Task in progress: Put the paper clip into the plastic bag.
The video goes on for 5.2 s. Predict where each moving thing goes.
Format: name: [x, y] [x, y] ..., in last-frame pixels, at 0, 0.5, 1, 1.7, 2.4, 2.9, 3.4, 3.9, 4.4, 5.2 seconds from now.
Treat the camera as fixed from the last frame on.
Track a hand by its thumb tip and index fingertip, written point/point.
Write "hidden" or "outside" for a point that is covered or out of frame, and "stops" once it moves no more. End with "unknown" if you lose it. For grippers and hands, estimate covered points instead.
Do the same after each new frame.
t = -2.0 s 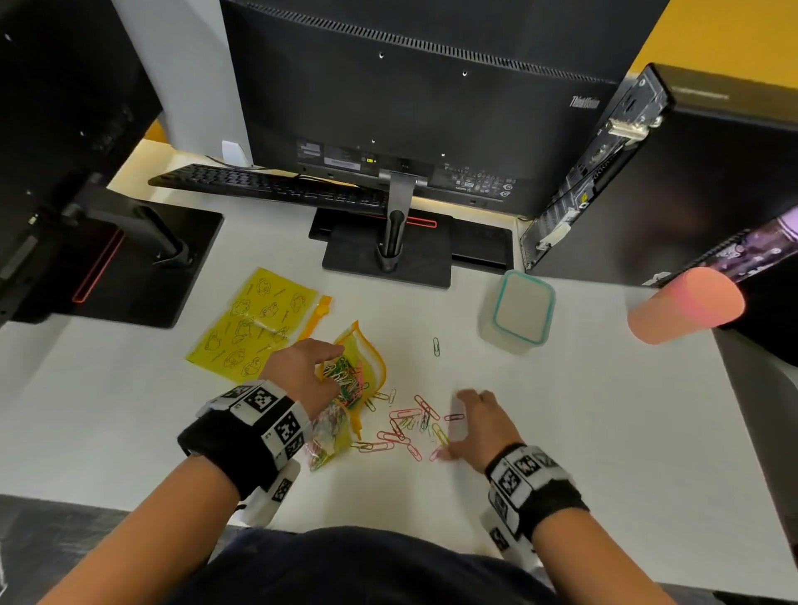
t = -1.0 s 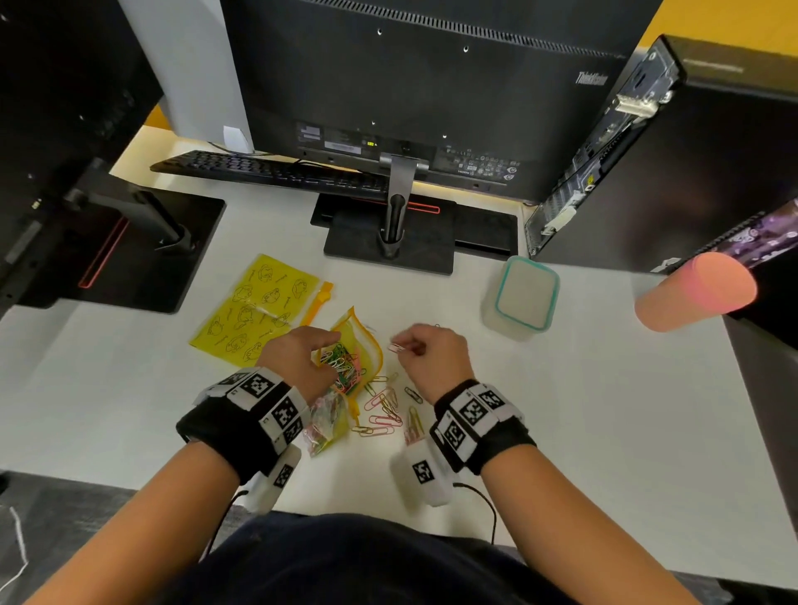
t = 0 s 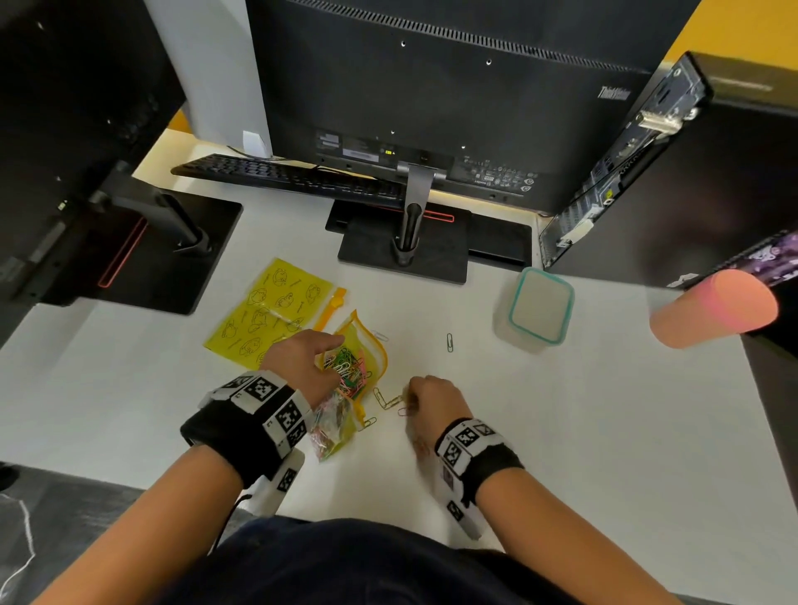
yellow zip bag of paper clips: [347, 383] [345, 385] [347, 376] [325, 370] [359, 365] [361, 370] [362, 370] [360, 373] stops
bunch of colored paper clips: [397, 404] [419, 417] [419, 417] [422, 389] [430, 394] [421, 426] [410, 425] [394, 333] [433, 434] [388, 426]
left hand: [331, 372]/[343, 336] [335, 369]/[345, 332] [337, 365]/[345, 323] [308, 366]/[320, 326] [344, 358]/[357, 323] [347, 360]/[362, 328] [351, 359]/[366, 325] [355, 367]/[368, 325] [348, 367]/[364, 324] [346, 361]/[358, 323]
right hand: [422, 410]/[411, 398] [373, 366]/[371, 341] [481, 453]/[474, 449] [384, 400]/[389, 357] [449, 367]/[439, 332] [404, 457]/[422, 386] [430, 413]/[421, 411] [385, 349]/[386, 337] [446, 442]/[445, 446] [402, 431]/[391, 422]

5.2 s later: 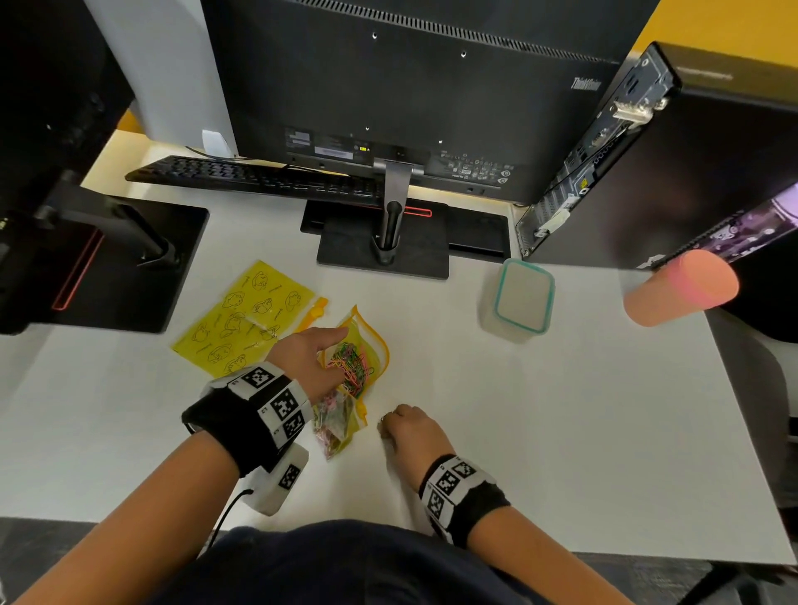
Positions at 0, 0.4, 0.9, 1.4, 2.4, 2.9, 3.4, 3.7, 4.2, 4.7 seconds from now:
yellow zip bag of paper clips: [348, 378] [346, 378] [337, 373] [333, 376] [325, 381] [319, 385] [313, 385] [320, 384] stops
bunch of colored paper clips: [384, 430] [384, 439] [378, 436] [350, 440] [369, 430] [348, 368] [406, 457] stops
left hand: [338, 370]/[347, 329] [338, 372]/[346, 330] [328, 366]/[332, 323] [321, 369]/[326, 326] [313, 373]/[317, 329] [310, 381]/[316, 336] [303, 381]/[308, 336] [311, 381]/[317, 336] [313, 380]/[317, 336] [324, 375]/[321, 335]
right hand: [398, 433]/[385, 425] [427, 376]/[412, 368] [365, 441]/[393, 400] [369, 442]/[357, 431] [387, 438]/[379, 426] [354, 372]/[351, 370] [372, 355]/[370, 350] [417, 403]/[398, 398] [431, 467]/[401, 448] [426, 432]/[421, 427]

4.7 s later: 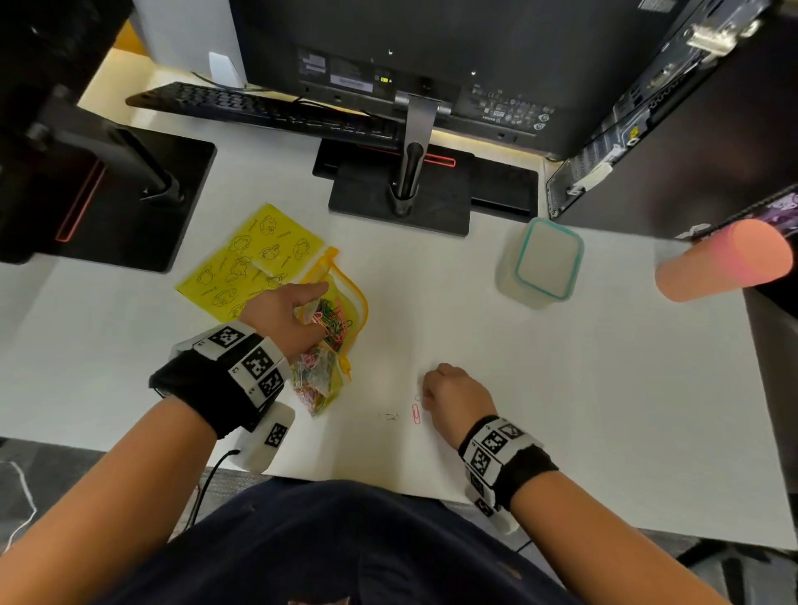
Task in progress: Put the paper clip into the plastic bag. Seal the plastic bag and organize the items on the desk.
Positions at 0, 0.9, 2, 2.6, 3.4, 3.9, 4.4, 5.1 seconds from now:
yellow zip bag of paper clips: [327, 337] [329, 337] [325, 337] [310, 335] [318, 338] [319, 339] [374, 337] [396, 301]
left hand: [329, 326]/[328, 284] [318, 326]/[328, 283] [314, 328]/[324, 285] [303, 328]/[305, 285] [308, 330]/[315, 286] [310, 328]/[316, 284] [368, 333]/[353, 282] [357, 280]/[345, 267]
right hand: [432, 392]/[427, 387] [411, 409]/[421, 405] [401, 412]/[386, 403] [402, 414]/[389, 405] [412, 420]/[394, 397] [412, 425]/[393, 409] [378, 308]/[382, 301] [473, 286]/[460, 282]

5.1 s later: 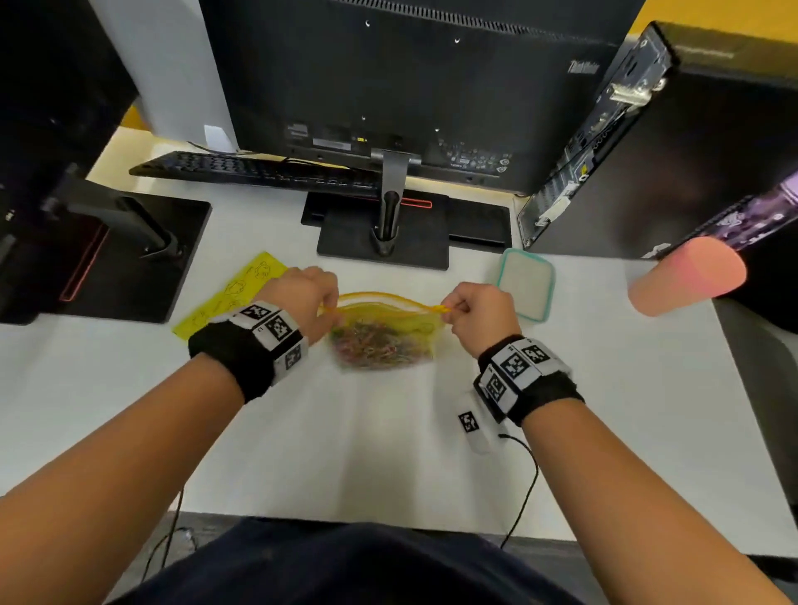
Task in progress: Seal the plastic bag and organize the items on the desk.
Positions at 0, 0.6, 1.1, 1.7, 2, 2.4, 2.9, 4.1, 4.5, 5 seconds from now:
yellow zip bag of paper clips: [383, 334] [407, 323] [410, 281] stops
empty yellow patterned zip bag: [233, 296] [233, 296] [233, 296] [233, 296] [233, 296] [233, 296] [233, 296] [231, 308] [306, 293] [374, 352]
clear plastic container: [521, 291] [521, 291] [521, 291] [480, 372] [410, 409] [393, 403] [375, 406] [428, 372] stops
teal-rimmed container lid: [526, 284] [526, 284] [526, 284] [486, 364] [413, 403] [395, 396] [379, 398] [478, 308] [485, 411] [465, 410]
left hand: [345, 316]/[333, 306] [428, 295]/[423, 295] [360, 247]/[357, 252] [409, 344]/[412, 349] [402, 372]/[389, 369] [391, 355]/[368, 376] [366, 339]/[334, 338] [248, 336]/[249, 319] [303, 285]/[301, 294] [409, 317]/[393, 312]
right hand: [453, 315]/[441, 312] [436, 301]/[430, 301] [476, 271]/[470, 275] [447, 389]/[458, 336] [452, 387]/[465, 364] [416, 398]/[430, 404] [421, 391]/[451, 419] [525, 300]/[541, 318] [450, 391]/[466, 371] [392, 350]/[377, 345]

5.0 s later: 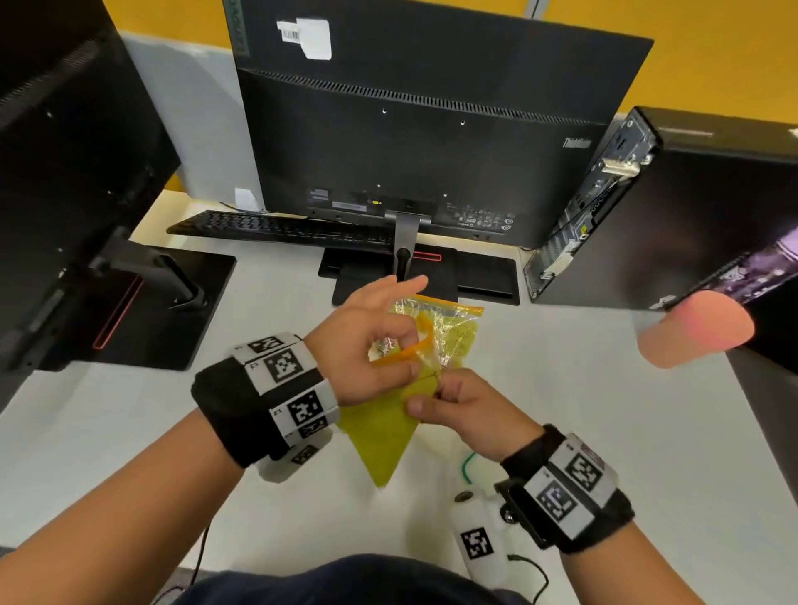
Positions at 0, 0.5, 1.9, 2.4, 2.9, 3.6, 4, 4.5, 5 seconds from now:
empty yellow patterned zip bag: [387, 412] [431, 445] [446, 410] [429, 429] [420, 414] [406, 393] [404, 389] [402, 393] [400, 405]
clear plastic container: [439, 443] [439, 443] [439, 443] [439, 443] [439, 443] [404, 401] [402, 393] [403, 395] [400, 408]
teal-rimmed container lid: [474, 469] hidden [505, 455] [527, 408] [446, 395] [409, 394] [406, 390] [404, 395] [404, 403]
left hand: [419, 374]/[404, 370] [447, 396]/[439, 404] [417, 405]/[426, 396] [405, 416]/[426, 397] [401, 398]/[401, 371] [375, 374]/[370, 368] [373, 369]/[371, 363] [371, 365]/[368, 386] [374, 373]/[361, 392]
right hand: [403, 405]/[388, 399] [417, 420]/[420, 355] [469, 498]/[479, 473] [578, 434]/[599, 407] [476, 397]/[480, 377] [433, 382]/[435, 360] [429, 377]/[453, 378] [428, 385]/[443, 418] [420, 392]/[452, 406]

